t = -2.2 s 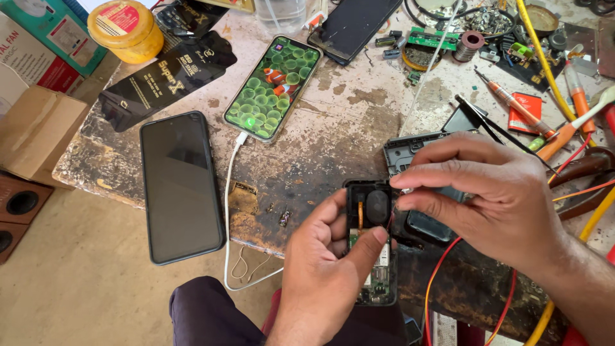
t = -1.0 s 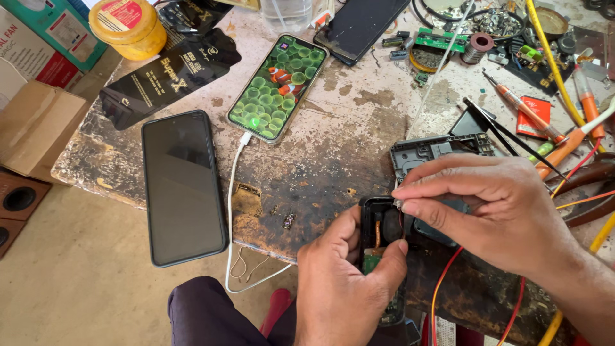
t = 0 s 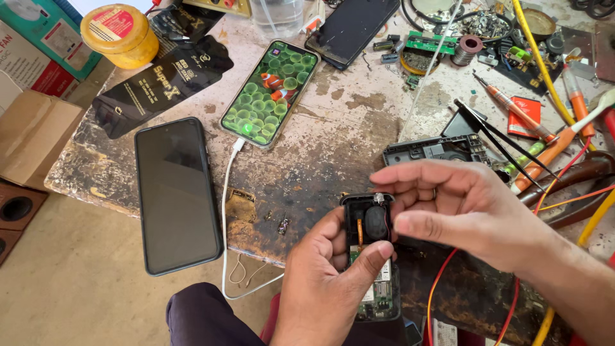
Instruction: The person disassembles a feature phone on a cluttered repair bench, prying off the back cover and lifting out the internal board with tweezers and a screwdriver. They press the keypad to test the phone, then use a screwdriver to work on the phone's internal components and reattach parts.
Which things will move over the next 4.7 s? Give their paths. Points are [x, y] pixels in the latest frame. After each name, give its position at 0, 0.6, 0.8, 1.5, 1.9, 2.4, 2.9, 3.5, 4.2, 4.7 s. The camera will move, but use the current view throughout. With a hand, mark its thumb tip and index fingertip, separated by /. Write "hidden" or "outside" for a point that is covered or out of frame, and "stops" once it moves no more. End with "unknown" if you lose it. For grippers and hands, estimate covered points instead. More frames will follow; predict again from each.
right hand: [404, 219]/[376, 182] [402, 220]/[383, 194] [400, 217]/[378, 193] [395, 224]/[367, 192] [395, 226]/[367, 194] [395, 229]/[365, 197] [397, 223]/[366, 192] [398, 225]/[369, 196] [393, 236]/[368, 190] [390, 240]/[364, 193]

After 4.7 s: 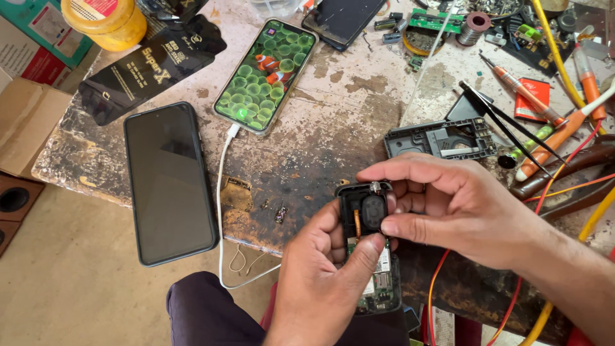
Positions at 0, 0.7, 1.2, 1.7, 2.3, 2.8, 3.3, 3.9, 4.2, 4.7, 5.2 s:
black keypad feature phone: [369, 247] [369, 249] [342, 246] [350, 222] [363, 195] [370, 194] [375, 199] [351, 197] [345, 186] [349, 178] [359, 184]
grey inner phone housing frame: [439, 141] [439, 141] [439, 141] [423, 150] [452, 99] [367, 191] [372, 198] [351, 196] [345, 185] [351, 178] hidden
left hand: [382, 238]/[380, 199] [381, 235]/[380, 202] [351, 225]/[342, 203] [328, 205]/[340, 180] [297, 191]/[321, 143] [301, 200]/[314, 146] [341, 204]/[327, 154] [331, 192]/[306, 153] [324, 181]/[299, 139] [326, 174]/[306, 134] [336, 178]/[299, 127]
right hand: [390, 229]/[364, 180] [392, 218]/[362, 178] [474, 109]/[469, 74] [439, 163]/[423, 106] [510, 100]/[449, 80] [379, 235]/[375, 160] [390, 234]/[382, 162] [397, 220]/[397, 151] [410, 193]/[392, 175] [388, 208]/[388, 176] [436, 177]/[406, 136]

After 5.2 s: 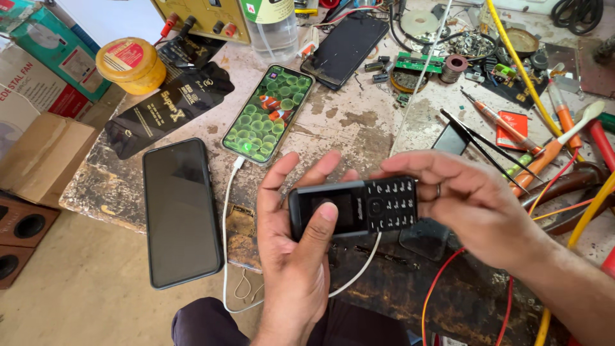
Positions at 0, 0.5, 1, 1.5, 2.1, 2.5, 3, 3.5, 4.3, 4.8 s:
black keypad feature phone: [354, 209] [351, 197] [353, 169] [359, 171] [357, 169] [354, 170] [359, 171] [356, 175] [321, 185] [356, 191]
grey inner phone housing frame: hidden hidden hidden hidden hidden hidden hidden hidden [321, 184] [357, 190]
left hand: [331, 204]/[298, 157] [333, 195]/[294, 154] [340, 173]/[309, 127] [346, 178]/[316, 127] [343, 178]/[309, 127] [340, 179]/[306, 131] [350, 185]/[317, 134] [365, 195]/[318, 139] [317, 169]/[319, 145] [310, 160]/[352, 123]
right hand: [427, 201]/[396, 164] [420, 184]/[390, 173] [410, 194]/[390, 180] [405, 213]/[390, 182] [400, 212]/[381, 179] [416, 191]/[382, 179] [417, 189]/[388, 188] [398, 201]/[392, 173] [457, 148]/[419, 128] [446, 165]/[427, 141]

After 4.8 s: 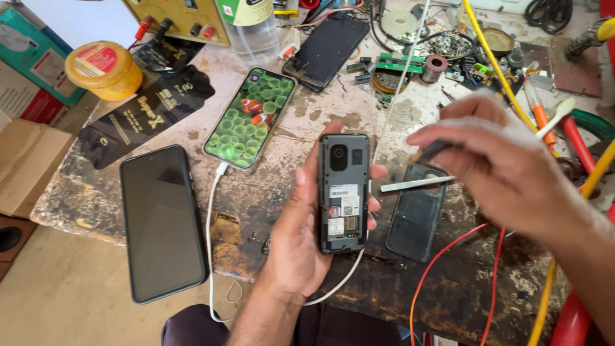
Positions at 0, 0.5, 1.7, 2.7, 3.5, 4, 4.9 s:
black keypad feature phone: [343, 193] [362, 195] [356, 182] [347, 189] [351, 196] [338, 196] [357, 197]
grey inner phone housing frame: [343, 193] [364, 178] [357, 168] [348, 177] [351, 181] [338, 187] [358, 184]
black phone battery: [434, 150] [359, 225] [358, 214] [351, 214] [355, 222] [344, 217] [363, 227]
black tweezers: [464, 141] [464, 141] [464, 141] [464, 141] [464, 141] [464, 141] [435, 155]
left hand: [295, 165]/[336, 125] [333, 176]/[358, 134] [342, 168]/[353, 127] [317, 163]/[346, 131] [317, 168]/[355, 140] [298, 166]/[337, 135] [349, 187]/[367, 156]
right hand: [430, 164]/[411, 141] [373, 223]/[363, 192] [364, 244]/[359, 178] [358, 251]/[373, 192] [352, 261]/[361, 192] [413, 152]/[431, 112] [428, 153]/[437, 143]

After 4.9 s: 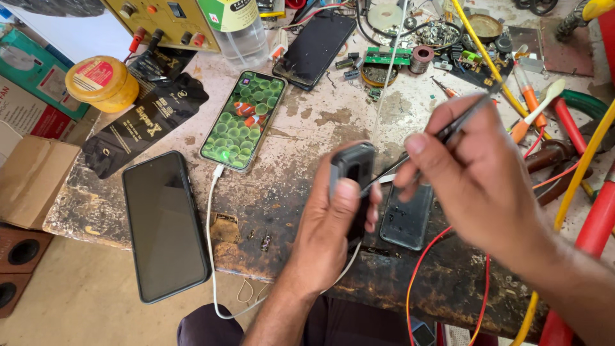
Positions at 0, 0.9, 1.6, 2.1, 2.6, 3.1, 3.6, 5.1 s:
black keypad feature phone: [352, 190] [344, 190] [336, 190] [320, 185] [314, 167] [372, 149] [372, 160] [377, 160]
grey inner phone housing frame: [353, 178] [342, 176] [334, 178] [317, 175] hidden hidden hidden hidden
black phone battery: [357, 219] [348, 216] [346, 217] [335, 208] hidden hidden hidden hidden
black tweezers: [425, 144] [378, 205] [364, 235] [452, 112] [440, 129] [458, 128] stops
left hand: [342, 181]/[361, 150] [303, 166]/[358, 168] [320, 161]/[333, 142] [333, 173]/[291, 129] [326, 165]/[266, 120] [387, 222]/[356, 105] [377, 220]/[356, 117] [377, 223]/[335, 108]
right hand: [418, 143]/[427, 133] [358, 237]/[352, 191] [378, 218]/[344, 198] [442, 122]/[442, 98] [414, 138]/[411, 120] [399, 166]/[389, 161] [400, 182]/[391, 179] [403, 183]/[392, 181]

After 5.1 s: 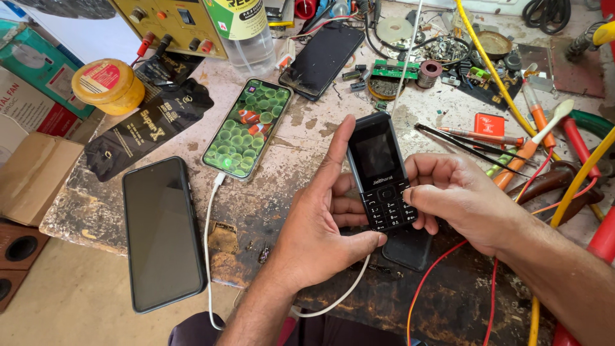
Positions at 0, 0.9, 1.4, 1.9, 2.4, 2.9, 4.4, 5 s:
black keypad feature phone: [381, 173] [381, 173] [381, 173] [377, 176] [375, 178] [372, 180] [370, 180] [393, 230]
left hand: [379, 239]/[340, 119] [378, 238]/[341, 118] [375, 211]/[343, 121] [364, 199]/[330, 119] [365, 201]/[335, 121] [363, 204]/[341, 125] [364, 200]/[341, 123] [387, 206]/[382, 157]
right hand: [407, 197]/[395, 195] [407, 197]/[398, 196] [407, 197]/[400, 195] [405, 198]/[400, 191] [402, 202]/[400, 196] [402, 207]/[398, 202] [396, 204]/[388, 196] [410, 162]/[406, 169]

